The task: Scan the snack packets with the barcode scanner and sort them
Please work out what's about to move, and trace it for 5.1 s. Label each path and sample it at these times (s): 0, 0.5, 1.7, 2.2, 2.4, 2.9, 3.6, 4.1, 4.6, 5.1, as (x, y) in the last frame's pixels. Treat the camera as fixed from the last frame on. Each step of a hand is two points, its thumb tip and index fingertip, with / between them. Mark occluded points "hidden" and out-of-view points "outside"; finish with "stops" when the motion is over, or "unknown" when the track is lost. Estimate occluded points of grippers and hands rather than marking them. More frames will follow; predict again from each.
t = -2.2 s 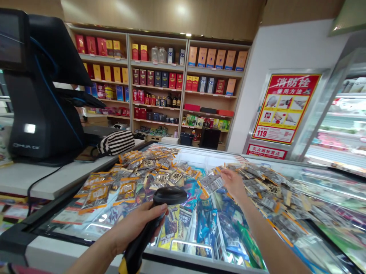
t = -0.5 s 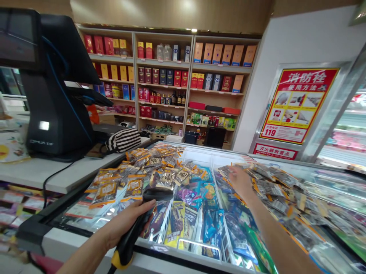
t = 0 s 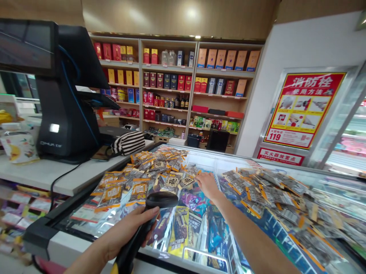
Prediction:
black and yellow barcode scanner: (144, 223) (174, 232) (187, 237) (187, 234) (187, 234) (185, 236) (154, 220) (145, 222) (150, 231) (171, 230)
beige-edged snack packet: (188, 181) (231, 196) (237, 193) (236, 191) (237, 190) (234, 186) (265, 167) hidden hidden hidden
orange-edged snack packet: (200, 173) (200, 173) (200, 173) (200, 173) (200, 173) (200, 173) (200, 173) (200, 173) (198, 191) (225, 185)
left hand: (160, 205)/(156, 220) (186, 219)/(182, 230) (200, 226)/(195, 237) (201, 223)/(195, 234) (200, 222)/(195, 233) (199, 224)/(195, 233) (170, 204)/(165, 216) (158, 209)/(154, 221) (166, 213)/(163, 225) (186, 218)/(181, 228)
right hand: (199, 180)/(196, 181) (233, 180)/(230, 185) (238, 176)/(235, 181) (238, 176)/(236, 181) (238, 175)/(236, 179) (236, 173)/(233, 177) (260, 168)/(261, 163) (198, 178)/(197, 179) (195, 189)/(200, 184) (227, 170)/(225, 172)

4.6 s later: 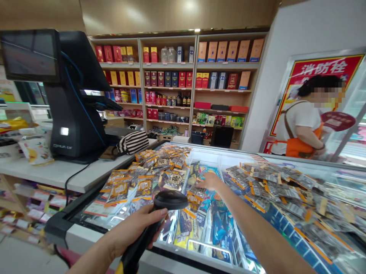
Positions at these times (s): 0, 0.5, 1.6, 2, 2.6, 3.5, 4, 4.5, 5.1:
black and yellow barcode scanner: (153, 223) (172, 223) (186, 221) (164, 210) (147, 218) (178, 227) (184, 223) (187, 221) (153, 208)
orange-edged snack packet: (199, 186) (226, 180) (231, 181) (244, 168) hidden hidden hidden hidden hidden
orange-edged snack packet: (193, 202) (193, 202) (193, 202) (193, 202) (193, 202) (228, 180) (225, 181) (226, 179) (297, 166)
left hand: (167, 207)/(165, 218) (186, 211)/(181, 221) (204, 212)/(198, 224) (180, 197)/(175, 208) (164, 202)/(159, 216) (192, 213)/(187, 222) (201, 211)/(193, 220) (205, 209)/(198, 222) (168, 193)/(164, 206)
right hand: (197, 184)/(202, 180) (228, 165)/(226, 167) (228, 166)/(226, 168) (249, 160)/(248, 161) (210, 190)/(210, 186) (235, 170)/(230, 172) (233, 170)/(227, 171) (232, 169)/(228, 172) (292, 162)/(296, 158)

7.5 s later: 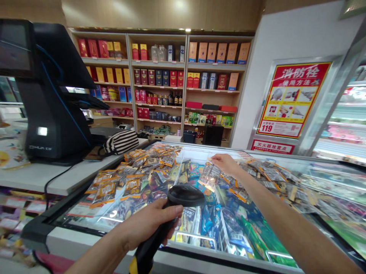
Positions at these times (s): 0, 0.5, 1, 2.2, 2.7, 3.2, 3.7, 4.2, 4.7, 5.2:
black and yellow barcode scanner: (166, 218) (163, 214) (147, 209) (224, 187) (218, 187) (217, 190) (219, 193) (268, 179) (294, 183) (261, 185)
orange-edged snack packet: hidden hidden hidden (172, 160) (178, 159) (180, 165) (179, 165) (195, 168) (207, 171) (220, 173)
left hand: (181, 206)/(177, 219) (178, 199)/(173, 209) (163, 191)/(160, 204) (168, 161)/(165, 160) (176, 163)/(175, 163) (178, 169)/(178, 169) (176, 168)/(176, 168) (192, 169)/(192, 170) unknown

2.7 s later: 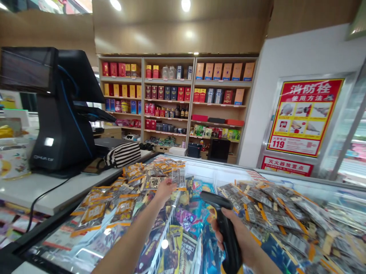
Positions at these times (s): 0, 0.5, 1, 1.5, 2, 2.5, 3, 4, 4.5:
black and yellow barcode scanner: (224, 221) (223, 228) (225, 233) (290, 217) (328, 226) (282, 224) (244, 231) (238, 236) (243, 234)
orange-edged snack packet: (178, 179) (180, 187) (179, 187) (197, 192) (211, 196) (227, 200) hidden hidden hidden
beige-edged snack packet: (156, 183) (156, 183) (156, 183) (156, 183) (156, 183) (156, 183) (165, 199) (191, 206) (193, 204)
left hand: (177, 183)/(176, 182) (178, 190)/(178, 189) (176, 189)/(176, 189) (194, 192)/(194, 192) unknown
right hand: (223, 210)/(213, 217) (219, 217)/(214, 225) (222, 222)/(217, 230) (282, 207)/(275, 204) (320, 214)/(311, 213) (275, 211)/(267, 210) (238, 216)/(228, 221) (235, 223)/(222, 223) (238, 222)/(230, 228)

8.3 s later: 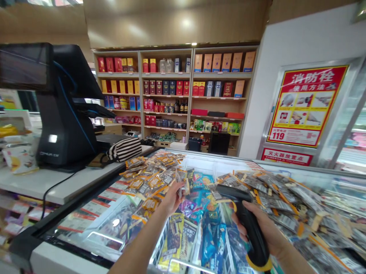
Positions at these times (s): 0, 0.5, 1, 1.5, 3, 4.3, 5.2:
black and yellow barcode scanner: (246, 217) (235, 219) (231, 225) (270, 207) (269, 207) (239, 218) (287, 206)
orange-edged snack packet: (182, 183) (188, 184) (183, 181) (187, 183) (218, 195) hidden hidden
beige-edged snack packet: hidden hidden hidden hidden (179, 178) (182, 178) (214, 189)
left hand: (184, 181)/(184, 183) (187, 186)/(188, 181) (182, 182)/(183, 177) (189, 182)/(190, 178) (181, 178)/(179, 175) (179, 175)/(180, 173) (209, 194)/(204, 180)
right hand: (242, 203)/(232, 206) (232, 207)/(221, 209) (228, 213)/(220, 218) (264, 194)/(254, 195) (267, 195)/(255, 194) (237, 204)/(228, 209) (284, 194)/(275, 194)

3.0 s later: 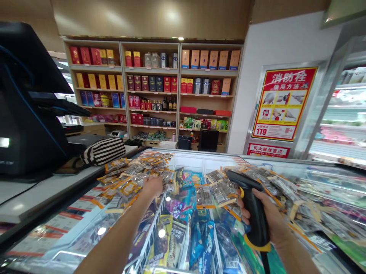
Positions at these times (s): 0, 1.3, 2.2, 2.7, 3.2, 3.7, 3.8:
black and yellow barcode scanner: (253, 203) (224, 217) (269, 199) (253, 204) (234, 214) (226, 217) (226, 218)
beige-edged snack packet: (165, 180) (167, 180) (200, 189) (201, 189) hidden hidden hidden
orange-edged snack packet: (122, 219) (122, 219) (122, 219) (124, 222) (167, 187) (174, 188) (174, 188)
left hand: (167, 180)/(166, 176) (164, 177)/(166, 175) (196, 194)/(192, 180) (145, 220)/(135, 218) (167, 180)/(171, 182) (178, 193)/(180, 185) (178, 194)/(180, 185)
right hand: (251, 191)/(240, 191) (222, 203)/(213, 209) (266, 189)/(258, 189) (250, 192)/(242, 193) (230, 200)/(219, 202) (224, 204)/(212, 208) (225, 204)/(213, 209)

